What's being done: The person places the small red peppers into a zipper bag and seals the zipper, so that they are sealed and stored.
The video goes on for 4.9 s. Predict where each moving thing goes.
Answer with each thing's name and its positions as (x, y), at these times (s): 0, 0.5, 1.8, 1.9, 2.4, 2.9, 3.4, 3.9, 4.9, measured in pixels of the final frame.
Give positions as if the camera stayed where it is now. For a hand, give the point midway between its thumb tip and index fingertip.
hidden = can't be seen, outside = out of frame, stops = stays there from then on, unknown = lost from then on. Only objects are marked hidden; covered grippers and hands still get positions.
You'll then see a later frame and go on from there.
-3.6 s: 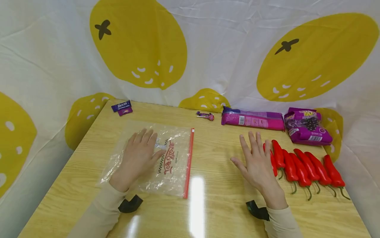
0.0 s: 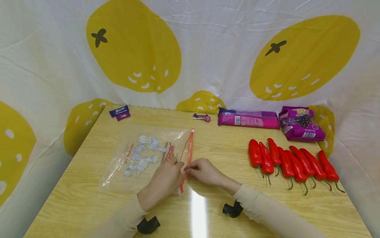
small red pepper: (255, 153) (255, 153) (255, 153) (255, 153) (253, 150) (237, 151) (192, 157) (175, 159) (146, 153)
small red pepper: (266, 159) (266, 159) (266, 159) (266, 159) (266, 159) (266, 159) (266, 159) (266, 159) (254, 142)
left hand: (180, 172) (171, 159) (170, 157) (170, 157) (169, 153) (170, 152) (172, 154) (175, 153) (172, 151)
right hand: (185, 173) (186, 175) (195, 170) (206, 163) (261, 157) (246, 160) (202, 160) (179, 161) (247, 154)

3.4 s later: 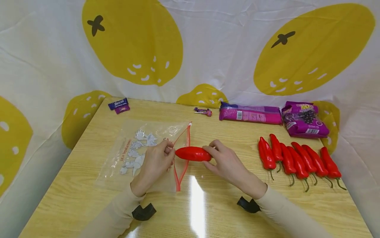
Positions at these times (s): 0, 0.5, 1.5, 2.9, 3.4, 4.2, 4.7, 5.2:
small red pepper: (194, 154) (176, 156) (145, 149) stops
small red pepper: (267, 155) (267, 155) (259, 142) (185, 162) (146, 171) (136, 173) stops
small red pepper: (276, 148) (276, 148) (276, 148) (276, 148) (276, 148) (274, 144) (251, 142) (186, 157)
right hand: (203, 157) (180, 157) (249, 150) (194, 163) (175, 169) (278, 150) (258, 149) (192, 159)

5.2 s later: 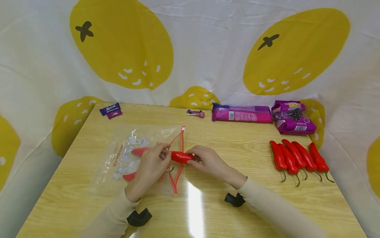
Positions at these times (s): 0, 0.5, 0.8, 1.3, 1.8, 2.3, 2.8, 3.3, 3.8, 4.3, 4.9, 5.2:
small red pepper: (179, 157) (140, 162) (132, 163) stops
small red pepper: (278, 157) (278, 157) (278, 157) (274, 149) (272, 151) (203, 150) (169, 146) (152, 141) stops
small red pepper: (290, 160) (290, 160) (290, 160) (290, 160) (290, 160) (290, 160) (290, 160) (290, 160) (290, 160) (286, 157) (242, 146) (190, 159)
right hand: (186, 160) (167, 166) (179, 159) (275, 150) (276, 161) (214, 154) (177, 149) (167, 151) (230, 148) (298, 164) (252, 153) (200, 162)

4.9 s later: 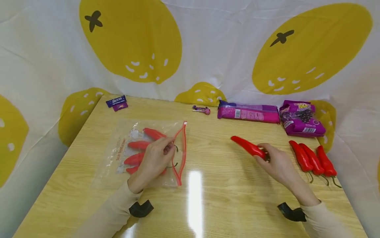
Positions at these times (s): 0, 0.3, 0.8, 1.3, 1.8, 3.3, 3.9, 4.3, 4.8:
small red pepper: (249, 147) (197, 157) (165, 163) (133, 168) stops
small red pepper: (302, 157) (302, 157) (302, 157) (302, 157) (302, 155) (185, 160) (149, 151) (141, 154) (141, 154)
small red pepper: (313, 160) (313, 160) (313, 160) (313, 160) (313, 160) (313, 160) (313, 160) (313, 160) (305, 150)
right hand: (257, 153) (204, 160) (174, 162) (181, 161) (286, 148) (190, 160) (171, 156) (191, 151) (307, 152)

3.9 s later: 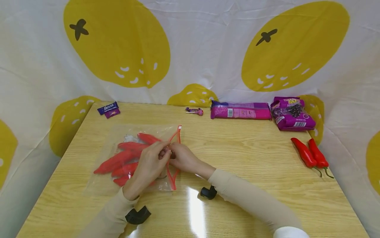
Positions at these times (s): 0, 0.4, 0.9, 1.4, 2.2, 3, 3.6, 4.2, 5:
small red pepper: (142, 155) (134, 157) stops
small red pepper: (305, 153) (305, 153) (296, 144) (282, 145) (154, 234) outside (196, 158) (161, 169) (158, 172)
right hand: (166, 159) (185, 152) (299, 146) (285, 149) (177, 208) outside (199, 167) (169, 170) (257, 137)

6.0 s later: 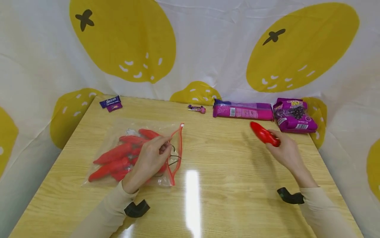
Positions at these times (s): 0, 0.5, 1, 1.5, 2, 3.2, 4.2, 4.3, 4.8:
clear zipper bag with red seal: (135, 155) (135, 155) (135, 154) (135, 154) (135, 154) (213, 142) (208, 150) (208, 149) (213, 157)
small red pepper: (264, 134) (185, 145) (167, 142) (145, 135) (143, 134) hidden hidden hidden hidden
left hand: (170, 144) (170, 144) (170, 143) (170, 145) (170, 144) (159, 132) (156, 131) (157, 130) (185, 142)
right hand: (270, 138) (192, 148) (173, 145) (163, 151) (173, 172) (241, 130) (260, 127) (257, 126) (196, 138)

